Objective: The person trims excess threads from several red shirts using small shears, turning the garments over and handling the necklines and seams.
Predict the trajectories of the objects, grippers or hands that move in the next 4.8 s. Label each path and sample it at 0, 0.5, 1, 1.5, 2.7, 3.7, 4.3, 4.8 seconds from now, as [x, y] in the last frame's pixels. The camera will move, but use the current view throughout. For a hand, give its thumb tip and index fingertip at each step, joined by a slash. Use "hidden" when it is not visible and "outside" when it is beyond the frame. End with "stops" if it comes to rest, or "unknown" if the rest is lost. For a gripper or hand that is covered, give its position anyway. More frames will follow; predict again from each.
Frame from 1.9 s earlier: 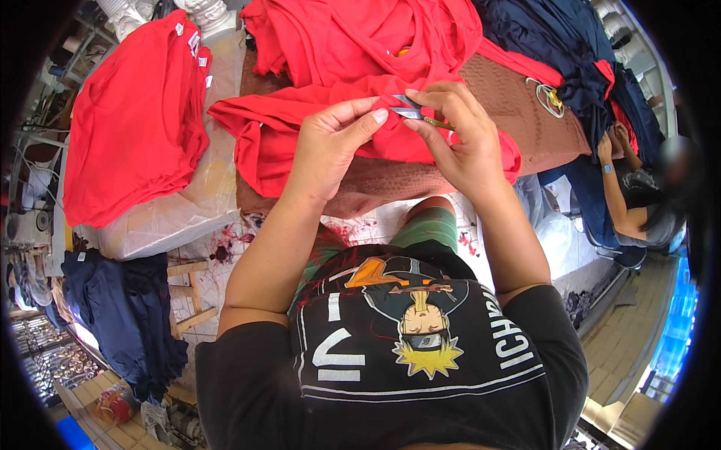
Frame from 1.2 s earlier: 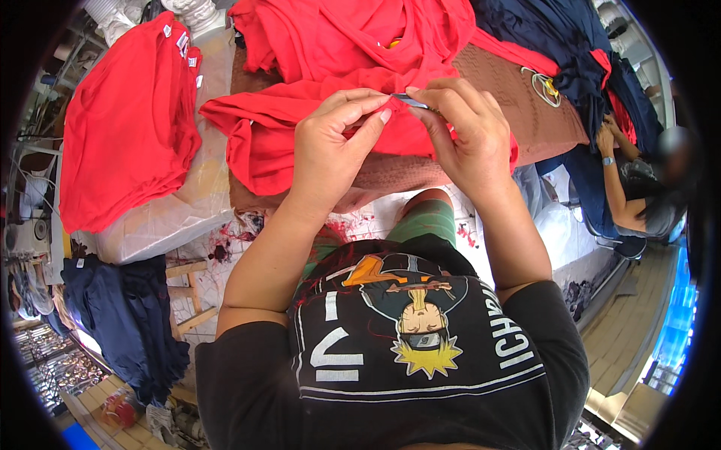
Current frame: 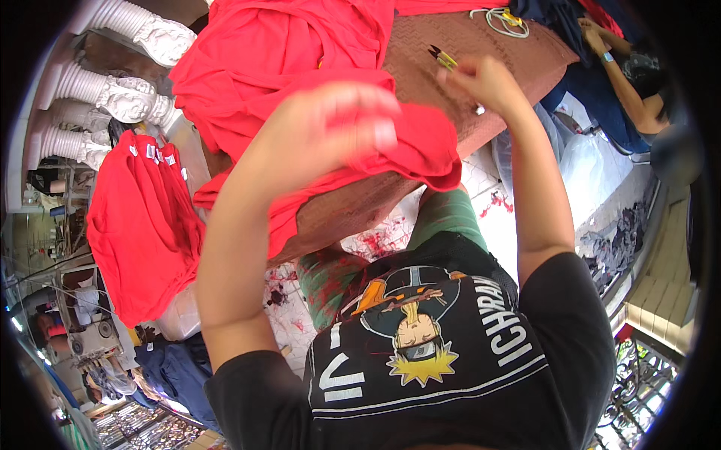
small thread snips with yellow-green handle: [445, 61] [446, 60] [446, 59] [446, 59] [446, 59] [446, 59] [448, 53] [494, 66]
red shirt with dark neck label: [355, 152] [276, 111] [307, 151] [232, 119] [101, 89] [139, 231] stops
red shirt with white barcode tag: hidden hidden hidden hidden [283, 51] [283, 51] [282, 35] [318, 82]
left hand: [384, 143]/[381, 110] [148, 151]/[140, 146] [250, 208]/[234, 202] [131, 155]/[173, 120] unknown
right hand: [444, 85]/[462, 82] [453, 80]/[450, 55] [430, 131]/[425, 115] outside/[372, 26] unknown

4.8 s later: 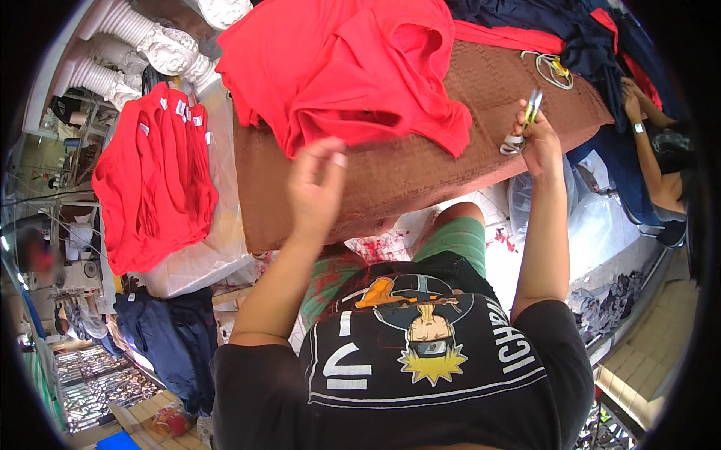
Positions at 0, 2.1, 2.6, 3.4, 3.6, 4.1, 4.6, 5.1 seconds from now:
small thread snips with yellow-green handle: [531, 111] hidden [521, 160] [505, 151] [483, 150] [466, 187] [454, 169] [456, 167]
red shirt with white barcode tag: [360, 84] [345, 115] [341, 133] [341, 144] [336, 137] [338, 146] stops
left hand: [347, 159]/[343, 147] outside [413, 185]/[414, 168] [444, 191]/[442, 184] [420, 162]/[420, 156] [314, 184]/[311, 175] [407, 193]/[409, 185] [410, 190]/[411, 180]
right hand: [524, 119]/[516, 98] outside [505, 158]/[508, 138] [504, 158]/[502, 137] [480, 156]/[485, 135] [472, 188]/[468, 168] [443, 166]/[437, 159] [445, 169]/[443, 157]

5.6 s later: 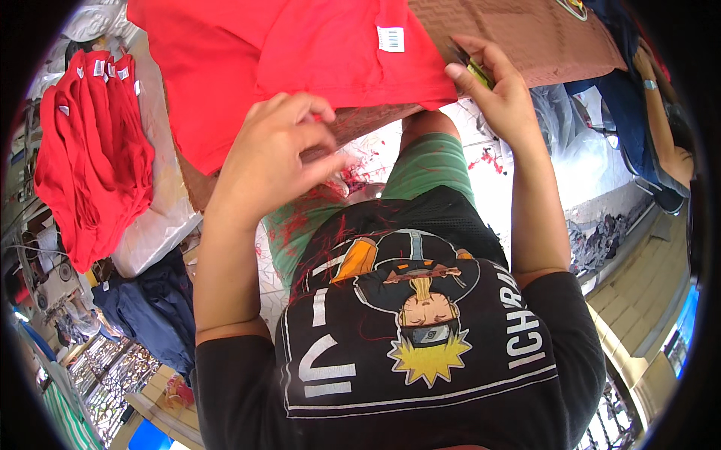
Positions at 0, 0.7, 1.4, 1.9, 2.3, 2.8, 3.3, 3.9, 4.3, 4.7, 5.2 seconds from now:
small thread snips with yellow-green handle: [473, 66] [417, 82] [408, 85] [405, 88] [399, 91] [444, 71] [426, 94] [414, 88] [452, 89] [505, 81] [416, 68]
red shirt with white barcode tag: [282, 56] [264, 64] [264, 64] [264, 67] [262, 68] [264, 59] [270, 67] [266, 65] [265, 50] [303, 68] [260, 62]
left hand: [327, 147]/[325, 133] [370, 80]/[363, 78] [373, 103]/[366, 104] [360, 90]/[355, 81] [355, 79]/[350, 76] [375, 122]/[355, 121] [379, 101]/[373, 90] [380, 116]/[373, 124] [328, 104]/[330, 85] [268, 68]/[260, 64] [373, 86]/[368, 70]
right hand: [452, 67]/[453, 50] [411, 84]/[405, 75] [411, 88]/[405, 74] [397, 93]/[391, 80] [396, 97]/[388, 83] [436, 79]/[428, 64] [417, 98]/[411, 83] [419, 96]/[412, 76] [440, 82]/[440, 68] [473, 63]/[469, 60] [412, 73]/[407, 55]

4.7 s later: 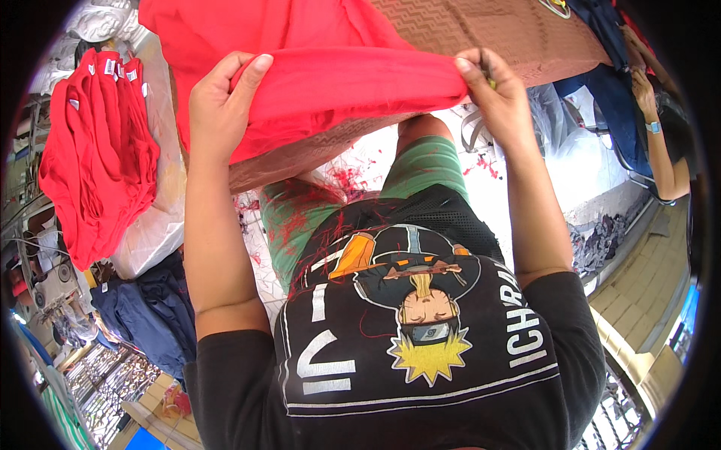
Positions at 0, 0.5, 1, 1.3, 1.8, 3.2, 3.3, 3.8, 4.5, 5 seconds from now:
small thread snips with yellow-green handle: [488, 77] [405, 68] [398, 78] [398, 77] [390, 77] [407, 82] [399, 84] [416, 39] [599, 38] [454, 40]
red shirt with white barcode tag: [304, 67] [266, 62] [262, 65] [253, 64] [251, 69] [259, 64] [259, 65] [256, 86] [302, 46] [286, 75]
left hand: [272, 68]/[264, 66] [367, 85]/[362, 71] [361, 75]/[353, 71] [354, 65]/[348, 64] [356, 61]/[351, 62] [352, 82]/[354, 79] [354, 81]/[355, 79] [138, 76]/[151, 41] [192, 147]/[165, 129] [224, 158]/[212, 149]
right hand: [457, 62]/[454, 60] [401, 73]/[397, 57] [392, 81]/[387, 71] [392, 82]/[387, 72] [389, 81]/[384, 69] [398, 87]/[390, 71] [395, 89]/[386, 72] [395, 49]/[400, 28] [578, 22]/[576, 17] [493, 13]/outside

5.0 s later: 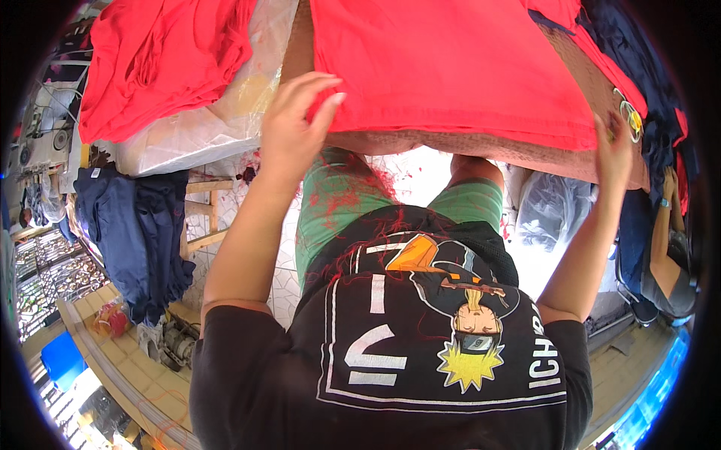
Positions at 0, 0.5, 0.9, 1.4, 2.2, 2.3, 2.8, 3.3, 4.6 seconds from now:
small thread snips with yellow-green handle: [569, 124] [393, 90] [381, 99] [383, 80] [522, 97] [559, 100] [520, 54] [435, 102] [439, 96]
red shirt with white barcode tag: [445, 67] [450, 58] [437, 55] [431, 44] [431, 65] [434, 69] [449, 72] [463, 63] [468, 65]
left hand: [337, 100]/[328, 84] [357, 97]/[350, 91] [350, 92]/[348, 94] [325, 131]/[320, 129] [290, 71]/[297, 66] [310, 72]/[320, 72] [381, 80]/[390, 68] [395, 93]/[393, 85] [407, 104]/[405, 97]
right hand: [593, 115]/[604, 107] [386, 94]/[380, 83] [383, 105]/[373, 91] [388, 87]/[379, 70] [511, 103]/[504, 86] [537, 103]/[532, 91] [503, 60]/[513, 45] [432, 104]/[429, 93] [430, 101]/[427, 91]

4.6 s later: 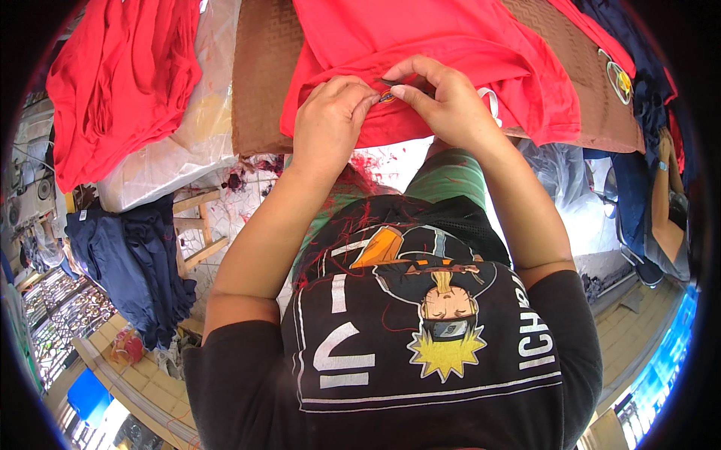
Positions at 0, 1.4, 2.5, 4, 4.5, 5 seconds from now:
small thread snips with yellow-green handle: [406, 84] [515, 52] outside [510, 125] [477, 146] [496, 138]
red shirt with white barcode tag: [434, 45] [408, 39] outside [352, 57] [358, 62] [368, 56]
left hand: [371, 98]/[368, 90] [317, 89]/[295, 65] [206, 94]/[212, 83] [447, 127]/[438, 108] [442, 149]/[444, 139] [447, 160]/[446, 152]
right hand: [396, 91]/[392, 80] [504, 52]/[505, 34] outside [490, 117]/[501, 109] [469, 154]/[478, 130] [486, 139]/[493, 120]

